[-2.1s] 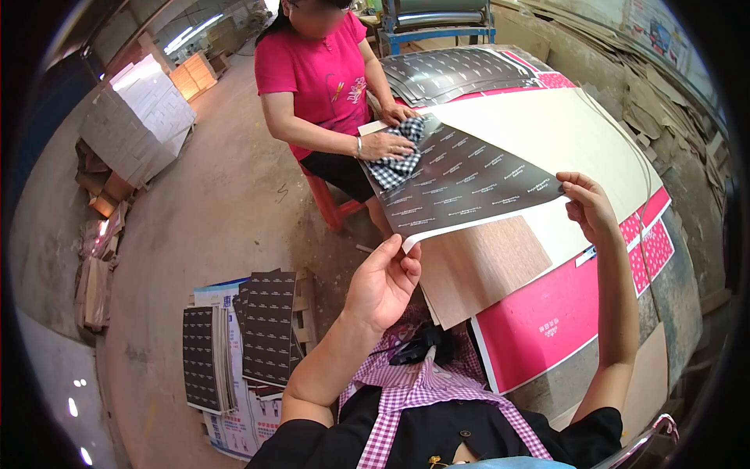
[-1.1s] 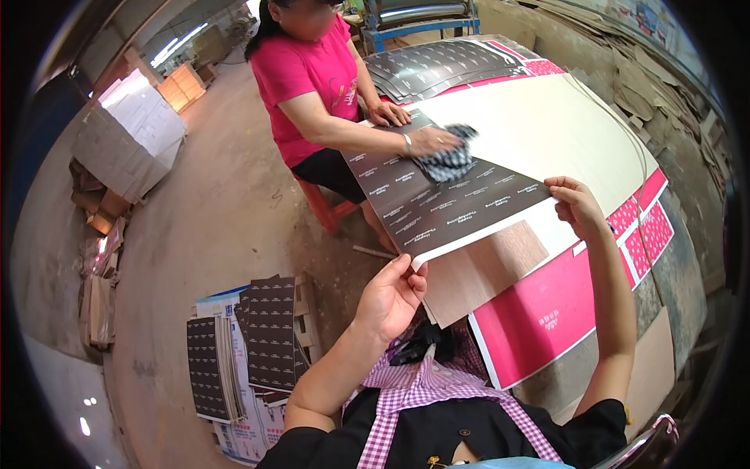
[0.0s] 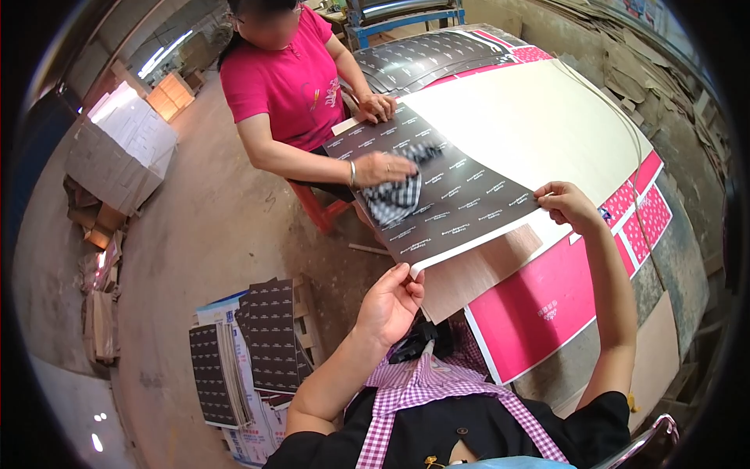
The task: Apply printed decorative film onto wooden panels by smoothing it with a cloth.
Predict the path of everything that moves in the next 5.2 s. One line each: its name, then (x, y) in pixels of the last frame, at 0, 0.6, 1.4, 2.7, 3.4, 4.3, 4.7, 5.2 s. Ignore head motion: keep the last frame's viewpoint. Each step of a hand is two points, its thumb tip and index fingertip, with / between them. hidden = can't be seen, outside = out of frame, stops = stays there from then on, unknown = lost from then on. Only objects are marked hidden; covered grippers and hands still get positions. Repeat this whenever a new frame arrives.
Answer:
dark brown printed film sheet: (431, 188) (424, 175) (443, 191) (439, 212) (442, 223) (449, 217) (426, 218) (426, 218)
left hand: (401, 265)/(407, 264) (414, 272)/(419, 270) (427, 295)/(424, 295) (402, 341)/(413, 336) (352, 373)/(352, 369) (367, 350)/(365, 346) (371, 345)/(374, 343) (406, 315)/(409, 312)
right hand: (541, 202)/(538, 198) (535, 204)/(532, 203) (529, 239)/(527, 238) (534, 245)/(541, 241) (537, 241)/(548, 243) (546, 240)/(555, 251) (552, 246)/(560, 250) (563, 247)/(565, 247)

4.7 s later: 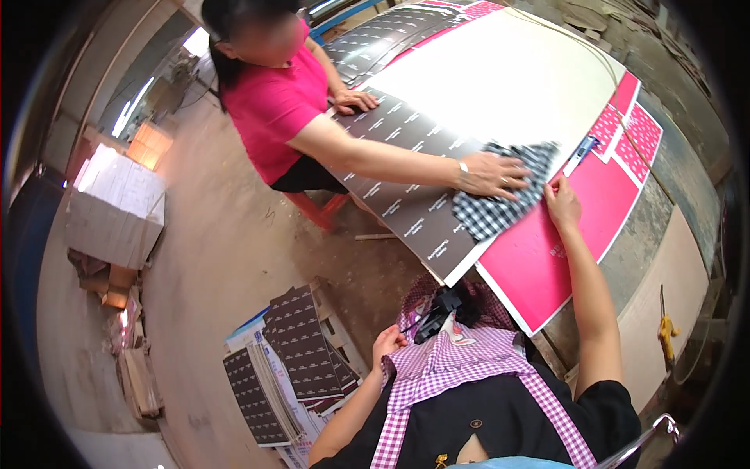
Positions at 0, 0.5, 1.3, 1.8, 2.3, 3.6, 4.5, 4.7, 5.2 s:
dark brown printed film sheet: (410, 188) (410, 188) (417, 177) (408, 176) (400, 191) (401, 186) (397, 166) (388, 165) (365, 193)
left hand: (395, 327)/(397, 325) (418, 288)/(422, 285) (437, 258)/(430, 253) (426, 267)/(414, 255) (403, 269)/(406, 266) (386, 242)/(386, 234) (381, 290)/(378, 270) (379, 295)/(376, 276) (359, 309)/(358, 292)

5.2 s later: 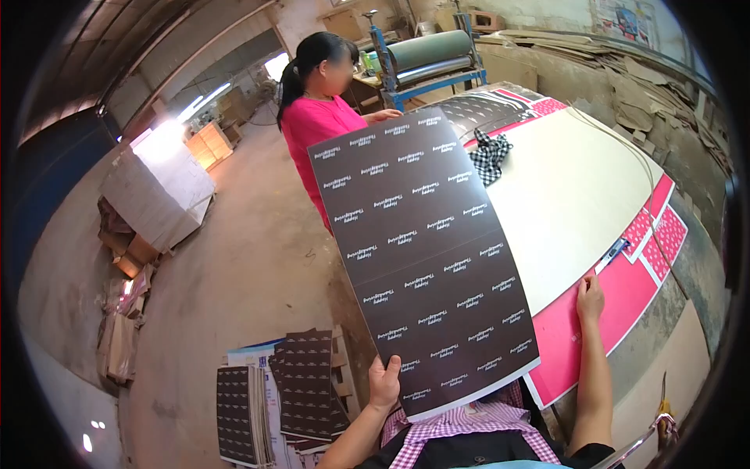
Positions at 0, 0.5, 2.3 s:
dark brown printed film sheet: (424, 258) (396, 276) (309, 387)
left hand: (396, 356)/(397, 342) (375, 361)/(377, 349) (259, 401)/(257, 402)
right hand: (585, 280)/(586, 282) (584, 276)/(586, 278) (607, 299)/(609, 290)

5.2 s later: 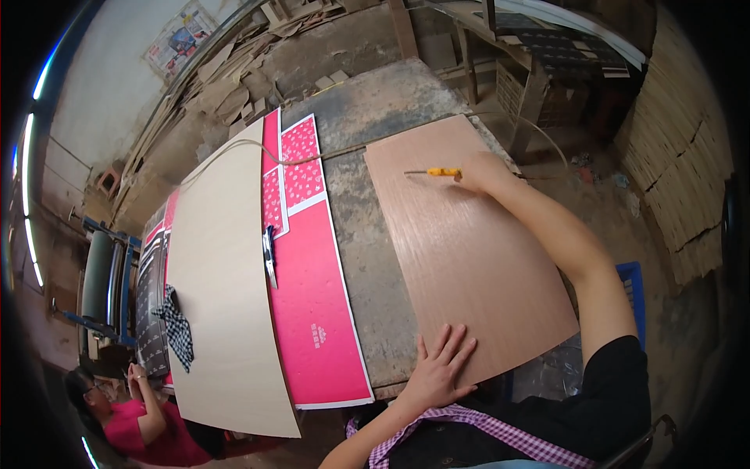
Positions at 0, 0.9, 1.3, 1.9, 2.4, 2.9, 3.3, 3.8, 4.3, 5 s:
yellow air blow gun: (445, 174) (568, 228) (546, 305) (490, 260) (545, 217) (490, 296) (453, 227) (484, 224) (476, 238) (464, 257)
thin wooden panel: (466, 244) (466, 244) (466, 244) (466, 250) (469, 251) (465, 254) (461, 272) (434, 274) (227, 309) (239, 312)
left hand: (473, 386)/(474, 339) (474, 388)/(474, 338) (456, 377)/(421, 334) (457, 386)/(426, 372) (455, 389)/(430, 377) (434, 386)/(433, 387) (422, 398)/(425, 386) (384, 391)/(396, 379) (283, 466)/(254, 440) (219, 446)/(198, 437)
right hand: (464, 180)/(474, 175) (584, 246)/(592, 231) (569, 304)/(568, 292) (510, 264)/(512, 256) (568, 225)/(574, 217) (514, 289)/(515, 284) (471, 234)/(483, 225) (494, 221)/(500, 206) (344, 311)/(322, 250) (345, 388)/(328, 365)

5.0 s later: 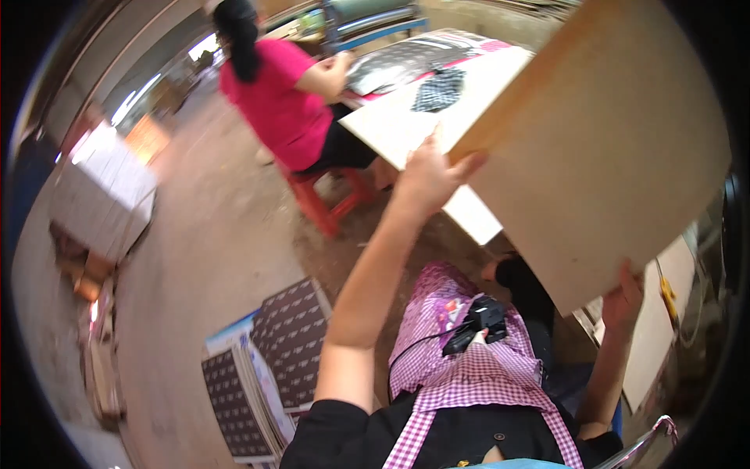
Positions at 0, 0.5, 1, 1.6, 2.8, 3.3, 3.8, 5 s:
yellow air blow gun: (668, 295) (668, 295) (668, 295) (668, 295) (668, 295) (668, 295) (675, 310) (674, 380)
thin wooden panel: (598, 152) (509, 232) (535, 176) (568, 130) (550, 181) (489, 161) (537, 175) (537, 175)
left hand: (483, 158)/(435, 130) (419, 288)/(415, 288) (378, 258)/(379, 259) (355, 251)/(357, 242) (461, 312)/(462, 300) (460, 279)/(468, 279) (465, 259)/(470, 264) (434, 251)/(441, 259)
right hand: (630, 263)/(627, 243) (535, 290)/(527, 287) (525, 273)/(511, 272) (583, 245)/(573, 235) (540, 221)/(543, 188) (446, 234)/(447, 212) (667, 300)/(669, 290) (669, 398)/(674, 401)

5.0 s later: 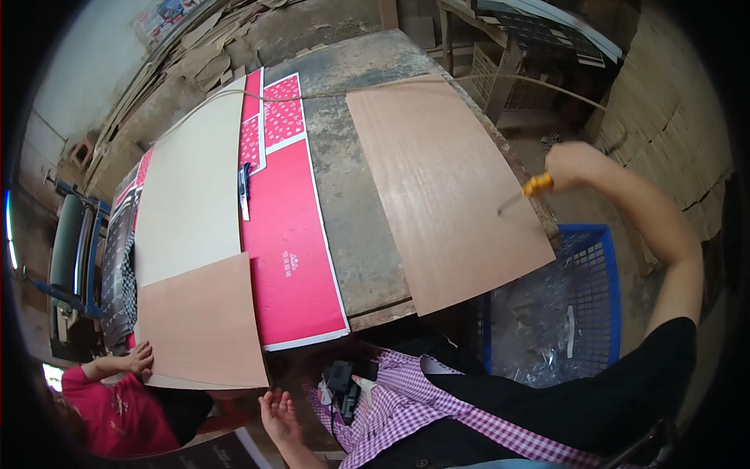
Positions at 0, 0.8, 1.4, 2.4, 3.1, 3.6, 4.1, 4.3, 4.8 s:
yellow air blow gun: (537, 184) (446, 125) (460, 133) (431, 170) (431, 170) (431, 170) hidden hidden hidden
dark brown printed film sheet: (211, 454) (141, 413) (127, 400) (118, 379) (157, 328) (174, 331) (156, 340) (137, 344) (142, 355)
left hand: (258, 400)/(268, 395) (247, 458)/(249, 433) (237, 467)/(227, 450) (212, 432)/(207, 406) (234, 374)/(234, 365) (244, 382)/(237, 377) (226, 387)/(223, 375) (188, 389)/(185, 374) (188, 393)/(185, 381)
right hand: (555, 193)/(566, 181) (470, 132)/(478, 127) (475, 146)/(481, 142) (197, 311)/(200, 329) (222, 255)/(232, 259) (221, 245)/(235, 251) (193, 211)/(198, 216) (165, 196)/(172, 199) (178, 202)/(184, 208)

